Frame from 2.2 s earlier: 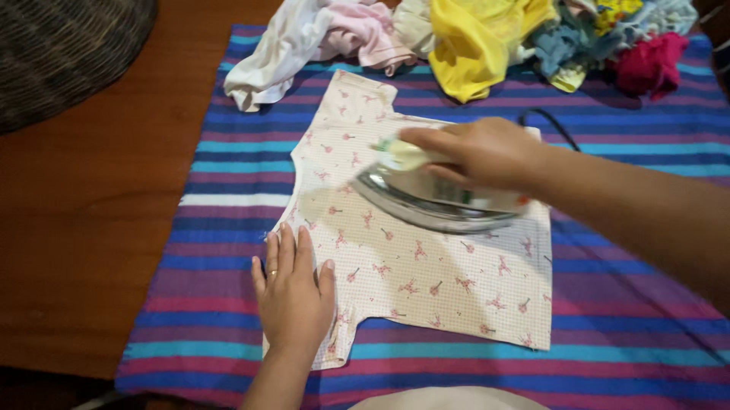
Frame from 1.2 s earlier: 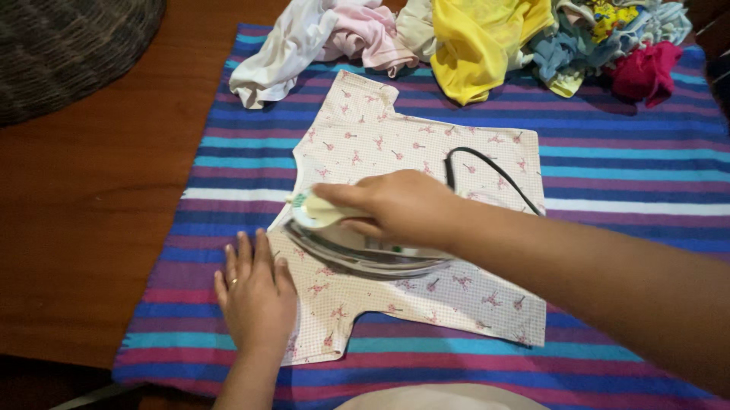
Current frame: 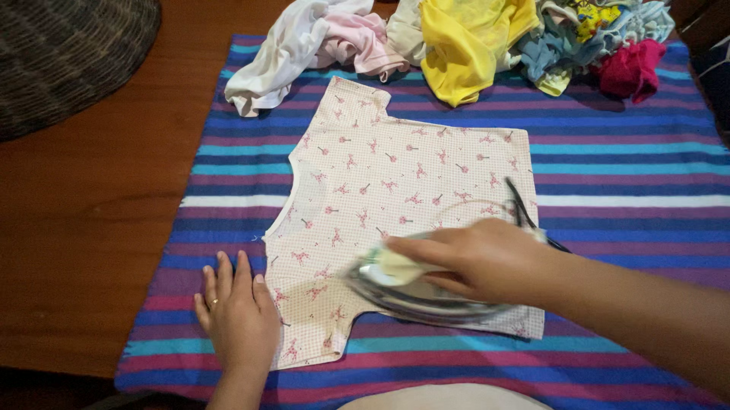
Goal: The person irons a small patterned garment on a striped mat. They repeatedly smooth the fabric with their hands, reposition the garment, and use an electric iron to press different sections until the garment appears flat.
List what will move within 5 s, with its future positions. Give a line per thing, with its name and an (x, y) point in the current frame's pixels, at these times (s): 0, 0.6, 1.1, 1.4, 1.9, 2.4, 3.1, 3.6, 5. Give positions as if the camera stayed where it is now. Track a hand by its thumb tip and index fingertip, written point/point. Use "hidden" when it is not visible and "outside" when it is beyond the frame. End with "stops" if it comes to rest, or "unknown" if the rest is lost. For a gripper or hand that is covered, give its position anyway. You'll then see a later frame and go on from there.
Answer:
cream electric iron: (433, 285) (329, 299) (374, 305) (490, 287) (506, 231) (508, 224) (526, 176) (468, 166) (375, 169)
left hand: (259, 279)/(240, 254) (196, 274)/(197, 256) (238, 235)/(238, 215) (336, 259)/(332, 228) (345, 260)/(336, 225) (344, 259)/(334, 225) (344, 261)/(334, 227) (343, 263)/(333, 228) (339, 262)/(328, 229)
right hand: (427, 283)/(385, 242) (311, 303)/(258, 287) (369, 318)/(319, 285) (488, 278)/(463, 222) (504, 189)/(514, 149) (500, 180)/(522, 143) (521, 137)/(535, 93) (460, 143)/(438, 104) (354, 145)/(338, 105)

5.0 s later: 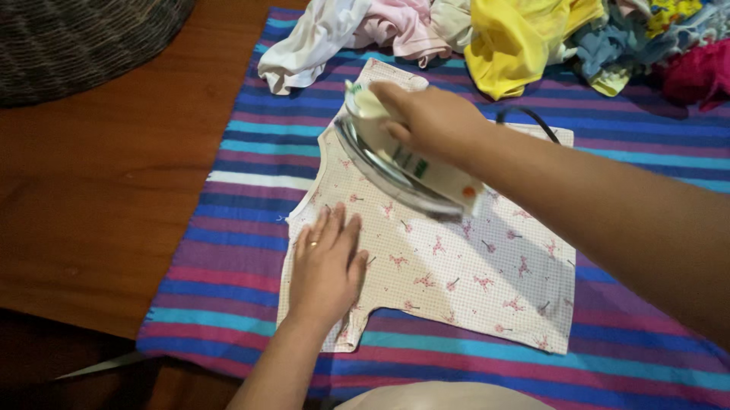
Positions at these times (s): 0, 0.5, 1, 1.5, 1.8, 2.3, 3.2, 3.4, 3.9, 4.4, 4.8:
cream electric iron: (408, 157) (409, 191) (435, 233) (386, 223) (446, 274) (449, 263) (586, 285) (577, 255) (573, 181) (568, 262) (538, 183)
left hand: (364, 251)/(354, 216) (331, 252)/(317, 216) (313, 249)/(298, 219) (297, 247)/(284, 222) (296, 247)/(285, 222) (294, 250)/(287, 222) (362, 232)/(351, 198) (360, 234)/(352, 199) stops
right hand: (388, 131)/(375, 88) (388, 170)/(365, 129) (421, 224)/(385, 182) (359, 212)/(331, 168) (444, 273)/(404, 225) (442, 257)/(402, 208) (582, 237)/(607, 191) (578, 204)/(594, 158) (578, 126)/(594, 84) (555, 214)/(565, 164) (520, 130)/(529, 84)

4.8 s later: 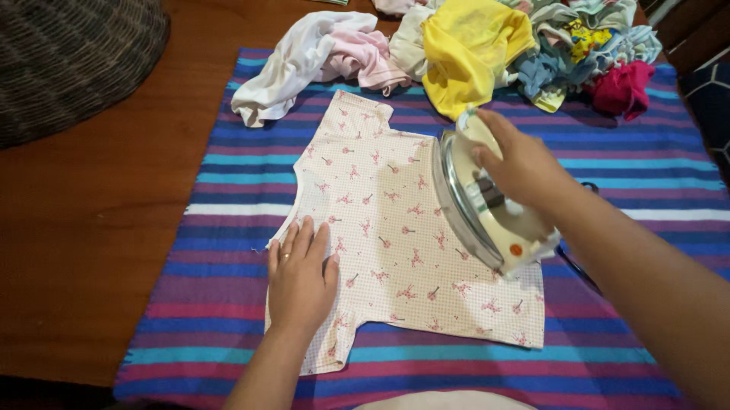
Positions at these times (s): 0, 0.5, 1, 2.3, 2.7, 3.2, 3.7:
cream electric iron: (493, 197) (464, 258) (427, 190) (377, 177) (502, 180) (455, 219) (391, 252)
left hand: (333, 259)/(322, 225) (333, 259)/(322, 225) (330, 261)/(320, 227) (329, 259)/(318, 227) (328, 260)/(317, 226) (323, 259)/(312, 225) (282, 267)/(273, 237)
right hand: (472, 150)/(477, 109) (457, 243)/(428, 194) (413, 163)/(392, 123) (349, 153)/(340, 114) (487, 145)/(488, 105) (438, 203)/(408, 167) (369, 239)/(340, 199)

